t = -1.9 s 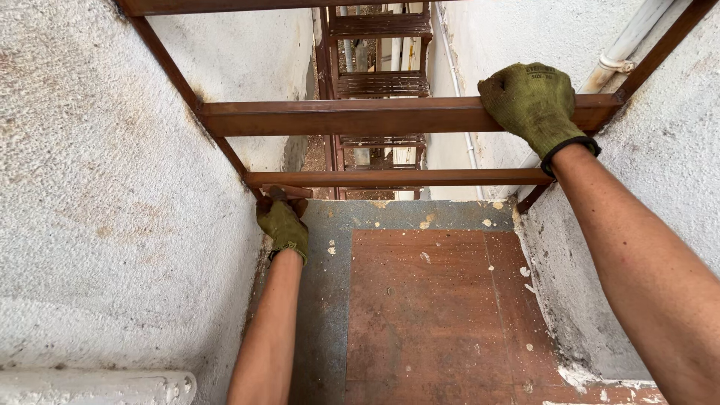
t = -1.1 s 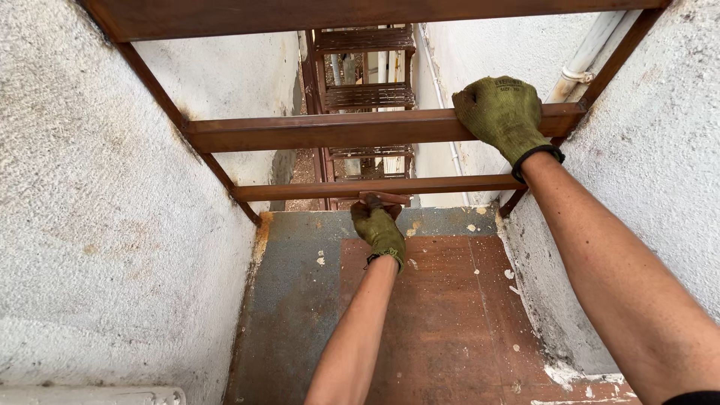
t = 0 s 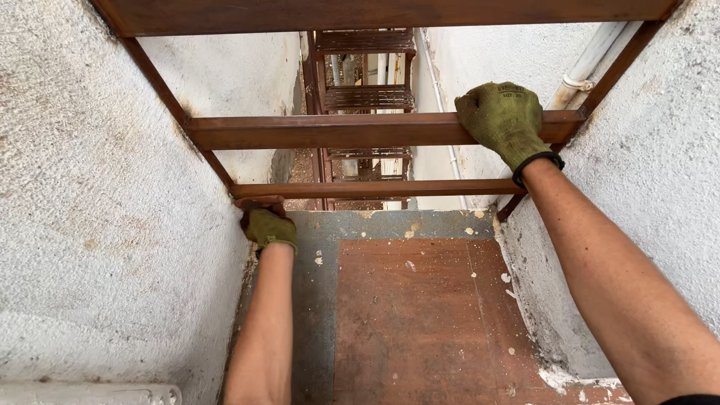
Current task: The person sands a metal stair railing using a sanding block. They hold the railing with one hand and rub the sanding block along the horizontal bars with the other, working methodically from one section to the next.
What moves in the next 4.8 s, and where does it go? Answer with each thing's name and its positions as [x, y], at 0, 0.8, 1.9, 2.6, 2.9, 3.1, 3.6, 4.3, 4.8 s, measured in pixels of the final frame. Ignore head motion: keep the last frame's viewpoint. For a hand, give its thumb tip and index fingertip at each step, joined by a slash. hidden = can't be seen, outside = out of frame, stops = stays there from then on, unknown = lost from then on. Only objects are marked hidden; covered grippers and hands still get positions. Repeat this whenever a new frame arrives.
reddish-brown sanding block: [260, 201] [265, 199] [317, 200] [271, 202] [371, 196] [348, 199] [322, 202] [483, 84] [482, 87]
left hand: [264, 199]/[278, 198] [252, 203]/[266, 200] [303, 196]/[315, 197] [255, 199]/[262, 200] [348, 192]/[353, 194] [333, 197]/[337, 197] [310, 191]/[312, 194] [285, 185]/[254, 171] [288, 179]/[254, 170]
right hand: [462, 98]/[472, 116] [470, 94]/[482, 116] [464, 99]/[473, 108] [461, 96]/[471, 113] [463, 95]/[476, 115] [461, 99]/[471, 112] [449, 109]/[458, 82] [482, 85]/[495, 84] [480, 88]/[498, 95]

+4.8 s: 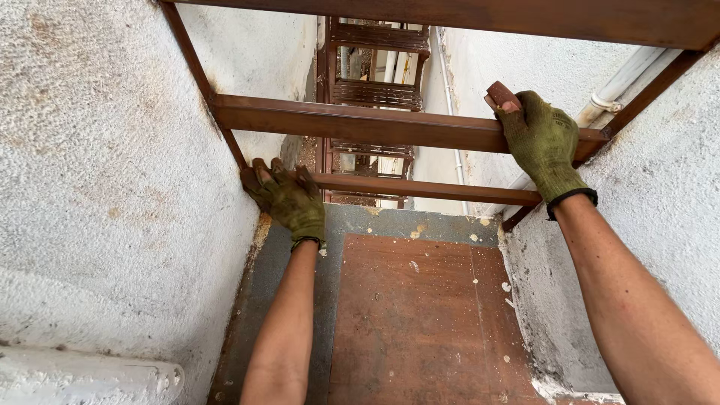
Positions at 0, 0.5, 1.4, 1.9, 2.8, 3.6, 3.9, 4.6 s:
reddish-brown sanding block: [503, 98] [500, 102] [502, 97] [497, 100] [496, 98] [580, 160] [585, 160] [556, 161]
left hand: [297, 167]/[265, 154] [439, 213]/[479, 191] [533, 203]/[519, 207] [301, 190]/[288, 165] [482, 230]/[488, 220] [432, 166]/[411, 134] stops
right hand: [502, 99]/[516, 108] [501, 106]/[513, 112] [506, 100]/[514, 103] [498, 103]/[507, 108] [500, 102]/[507, 104] [576, 161]/[552, 171] [589, 165]/[561, 175] [562, 159]/[537, 175]

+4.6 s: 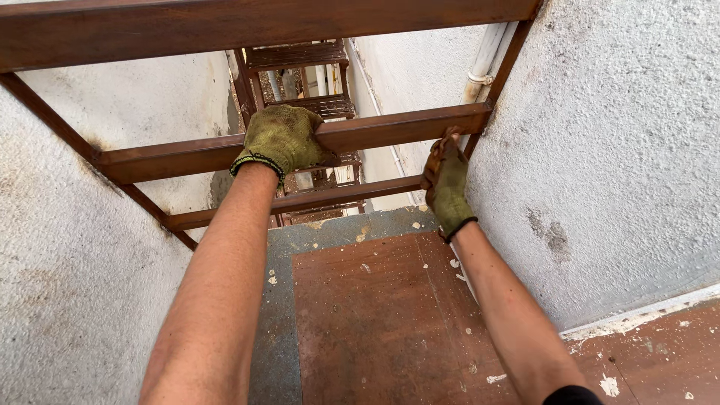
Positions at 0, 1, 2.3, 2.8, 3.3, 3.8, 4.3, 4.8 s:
reddish-brown sanding block: [452, 136] [444, 131] [453, 131] [475, 125] [476, 128] [480, 147] [484, 129] [481, 127]
left hand: [337, 164]/[315, 140] [335, 158]/[315, 138] [335, 161]/[320, 138] [332, 156]/[319, 135] [331, 154]/[317, 135] [326, 149]/[317, 132] [331, 156]/[318, 136] [324, 154]/[318, 137]
right hand: [457, 134]/[440, 153] [449, 126]/[438, 148] [457, 127]/[445, 143] [482, 126]/[461, 139] [486, 125]/[467, 148] [477, 147]/[484, 147] [470, 139]/[490, 118] [474, 132]/[495, 115]

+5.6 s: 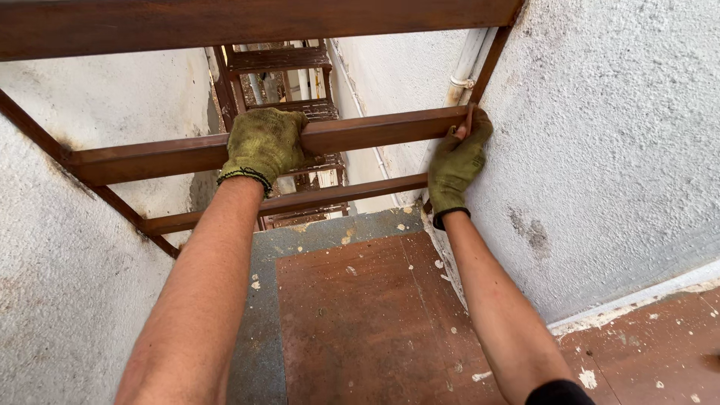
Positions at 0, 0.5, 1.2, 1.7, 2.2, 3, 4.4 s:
reddish-brown sanding block: [467, 120] [450, 151] [448, 136] [424, 140] [454, 117] [430, 148] [450, 120]
left hand: [308, 157]/[299, 137] [314, 159]/[299, 135] [281, 136]/[275, 109] [292, 133]/[269, 114] [299, 140]/[286, 128] stops
right hand: [466, 123]/[479, 110] [448, 155]/[458, 138] [445, 138]/[454, 121] [426, 146]/[436, 133] [453, 122]/[434, 131] [435, 143]/[423, 161] [462, 122]/[440, 130]

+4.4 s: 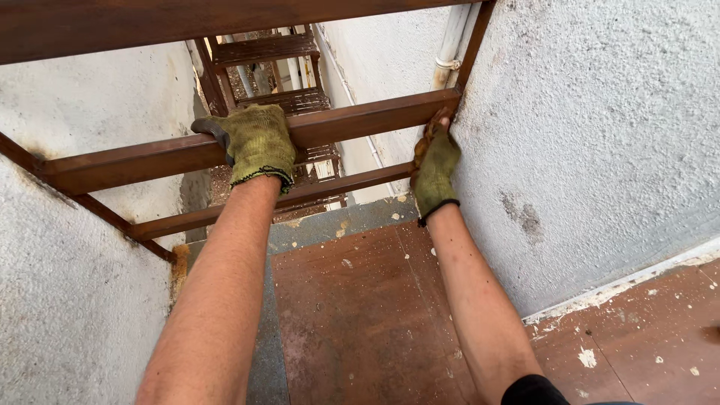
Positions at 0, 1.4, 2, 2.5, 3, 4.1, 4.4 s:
reddish-brown sanding block: [440, 118] [402, 136] [417, 131] [405, 135] [417, 132] [415, 129] [425, 128]
right hand: [452, 119]/[431, 128] [417, 127]/[404, 149] [422, 123]/[412, 134] [420, 123]/[405, 134] [432, 125]/[417, 135] [412, 126]/[398, 145] [421, 126]/[403, 145]

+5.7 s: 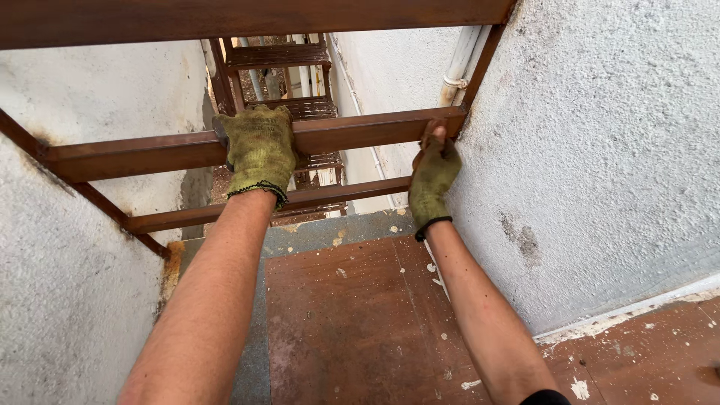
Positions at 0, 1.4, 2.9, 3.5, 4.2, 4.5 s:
reddish-brown sanding block: [434, 130] [443, 128] outside outside outside outside
left hand: [287, 157]/[276, 134] [286, 159]/[278, 131] [293, 165]/[274, 131] [282, 142]/[280, 97] [421, 165]/[461, 141] [393, 161]/[438, 148]
right hand: [434, 126]/[417, 137] [424, 126]/[407, 140] outside outside outside outside

